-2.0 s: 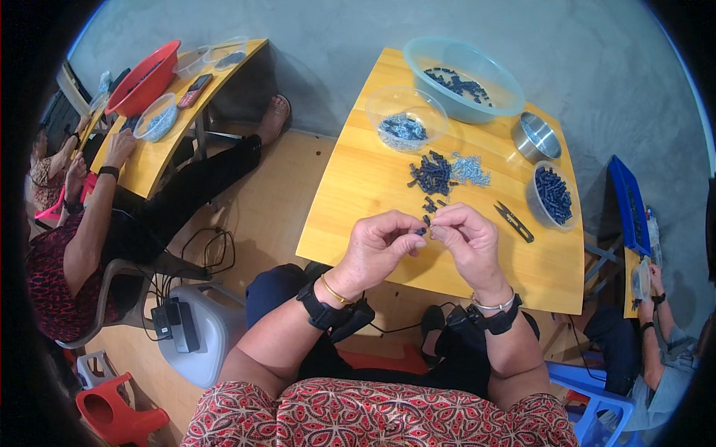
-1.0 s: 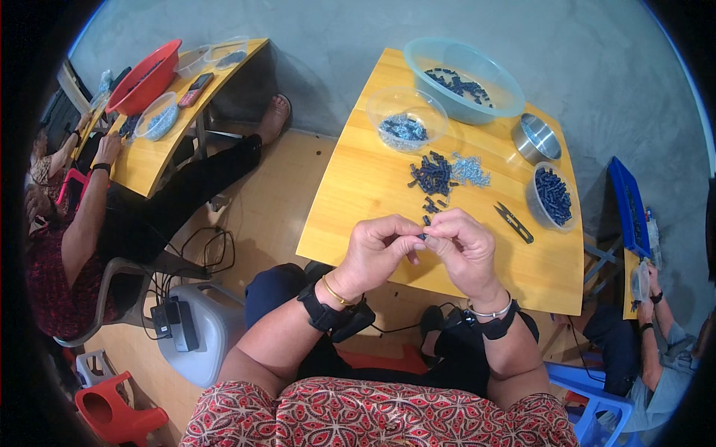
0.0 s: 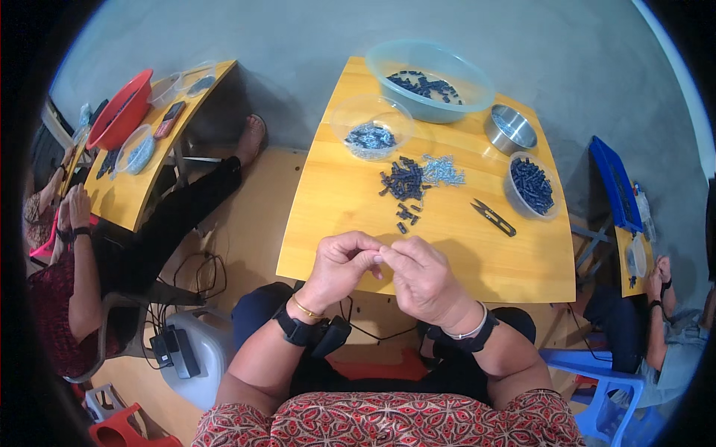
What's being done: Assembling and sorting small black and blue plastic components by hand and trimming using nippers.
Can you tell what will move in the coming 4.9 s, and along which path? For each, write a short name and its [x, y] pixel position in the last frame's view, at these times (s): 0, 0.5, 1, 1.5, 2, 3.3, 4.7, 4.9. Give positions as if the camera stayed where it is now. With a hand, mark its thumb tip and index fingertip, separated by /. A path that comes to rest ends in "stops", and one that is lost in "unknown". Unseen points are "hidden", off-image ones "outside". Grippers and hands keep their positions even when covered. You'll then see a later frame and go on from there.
small black plastic cap: [416, 208] [416, 208] [414, 216] [399, 233] [392, 240] [394, 242] [389, 237] [385, 235]
left hand: [380, 255]/[382, 255] [381, 246]/[382, 244] [381, 246]/[382, 245] [380, 246]/[388, 239] [383, 247]/[389, 239] [383, 250]/[391, 245] [377, 243]/[386, 236] [377, 241]/[384, 230]
right hand: [399, 271]/[383, 255] [433, 219]/[427, 211] [415, 221]/[418, 216] [404, 236]/[406, 234] [399, 242]/[400, 241] stops

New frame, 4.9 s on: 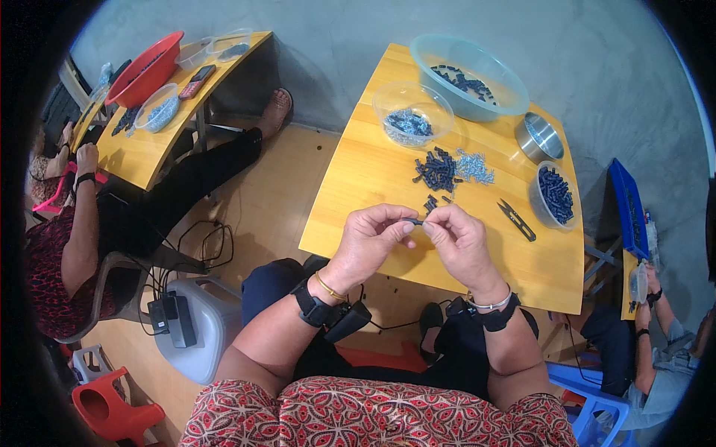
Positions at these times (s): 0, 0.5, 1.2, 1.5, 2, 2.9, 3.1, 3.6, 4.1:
small black plastic cap: [418, 222] [409, 230] [413, 233] [429, 245] hidden hidden hidden hidden [430, 222]
left hand: [408, 228]/[416, 217] [399, 235]/[405, 229] [405, 239]/[408, 234] [419, 250]/[425, 247] [417, 263]/[420, 263] [420, 264]/[422, 268] [419, 265]/[421, 269] [407, 217]/[415, 215] [410, 221]/[419, 228]
right hand: [425, 230]/[429, 228] [439, 218]/[439, 214] [419, 241]/[421, 242] [442, 213]/[438, 208] [435, 231]/[430, 219] [432, 229]/[435, 235] [431, 230]/[435, 236] [436, 228]/[439, 218] [437, 223]/[435, 219]

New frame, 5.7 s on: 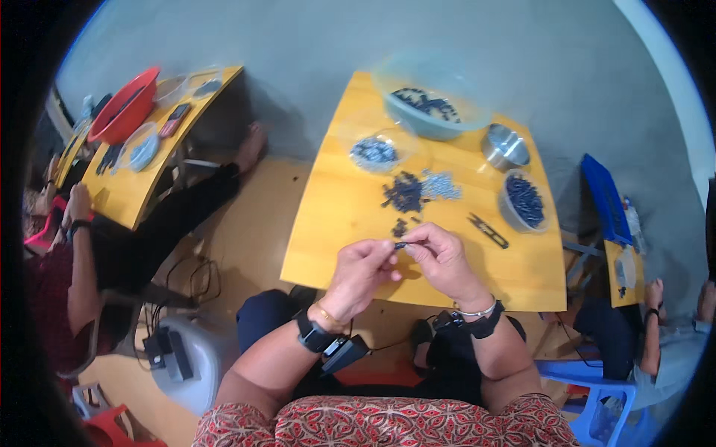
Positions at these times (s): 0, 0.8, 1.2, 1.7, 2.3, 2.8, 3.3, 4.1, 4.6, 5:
small black plastic housing: hidden hidden hidden [427, 219] [391, 258] [378, 244] [381, 242] [386, 248] [390, 252] [381, 244]
tiny light blue pin: hidden hidden hidden hidden hidden hidden [414, 229] [404, 242] [398, 251] [401, 248]
left hand: [385, 243]/[394, 251] [354, 230]/[367, 232] [356, 233]/[366, 233] [367, 240]/[375, 236] [384, 257]/[393, 257] [371, 243]/[385, 246] [377, 247]/[385, 241] [387, 254]/[395, 259] [387, 258]/[396, 251] [377, 249]/[387, 244]
right hand: [408, 249]/[406, 245] [421, 224]/[418, 221] [406, 231]/[398, 224] [428, 225]/[429, 219] [399, 263]/[402, 256] [425, 217]/[421, 212] [420, 233]/[421, 229] [400, 258]/[401, 253] [405, 252]/[407, 249] [405, 250]/[410, 246]

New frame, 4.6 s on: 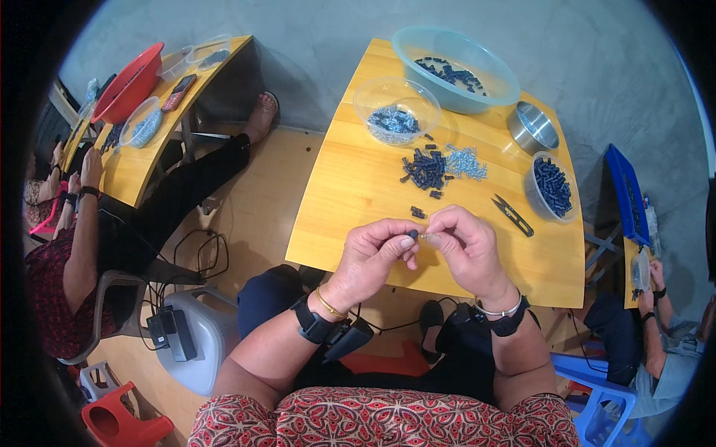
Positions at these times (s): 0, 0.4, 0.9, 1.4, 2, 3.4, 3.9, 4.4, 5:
small black plastic housing: [413, 235] [403, 225] [409, 228] [415, 231] [409, 225] [379, 209] [383, 209] [439, 263] [415, 222]
left hand: [409, 241]/[420, 233] [399, 230]/[410, 225] [398, 233]/[410, 219] [402, 238]/[414, 224] [397, 233]/[407, 223] [371, 215]/[377, 209] [374, 216]/[380, 209] [426, 261]/[435, 258] [407, 226]/[414, 222]
right hand: [430, 237]/[433, 233] [431, 234]/[437, 230] [432, 231]/[436, 227] [429, 233]/[433, 230] [433, 235]/[421, 216] [450, 197]/[451, 195] [421, 208]/[421, 204] [426, 204]/[422, 194] [464, 203]/[466, 202]

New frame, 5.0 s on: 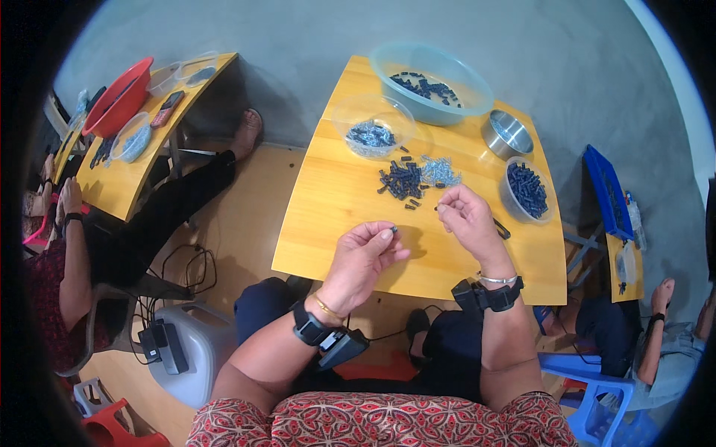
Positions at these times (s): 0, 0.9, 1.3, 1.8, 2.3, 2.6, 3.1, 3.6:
small black plastic cap: [436, 208] [405, 233] [402, 235] [400, 234] [392, 233] [393, 232] hidden hidden
left hand: [386, 234]/[393, 230] [383, 241]/[388, 229] [382, 240]/[390, 232] [383, 242]/[387, 234] [380, 240]/[382, 231] [379, 239]/[381, 228] [386, 245]/[384, 237] [392, 263]/[395, 259]
right hand: [440, 210]/[443, 209] [416, 234]/[412, 227] [408, 236]/[406, 231] [407, 235]/[407, 232] [400, 236]/[399, 232] [399, 234]/[397, 226] [395, 247]/[395, 242] [405, 231]/[403, 224]

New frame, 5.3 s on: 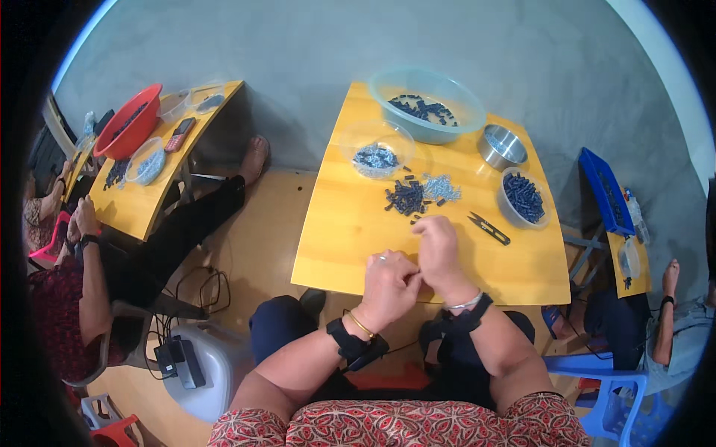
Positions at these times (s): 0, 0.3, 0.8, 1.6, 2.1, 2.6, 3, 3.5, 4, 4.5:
small black plastic housing: hidden [389, 239] [404, 244] hidden hidden hidden hidden hidden hidden hidden
small black plastic housing: [441, 202] [441, 202] [441, 202] [441, 202] [441, 202] [441, 209] [440, 214] [403, 244] hidden hidden
left hand: [413, 276]/[413, 277] [390, 244]/[393, 248] [395, 248]/[400, 248] [382, 242]/[391, 242] [380, 239]/[388, 238] [386, 244]/[394, 242] [391, 245]/[399, 244] [400, 251]/[403, 241] [391, 248]/[396, 249] [396, 251]/[399, 246]
right hand: [422, 235]/[418, 234] [402, 254]/[405, 241] [414, 245]/[411, 239] [526, 185]/[526, 182] [445, 209]/[445, 203] [445, 208]/[446, 206] [441, 217]/[442, 217] [410, 246]/[410, 241] [439, 218]/[440, 217] [430, 212]/[429, 207]

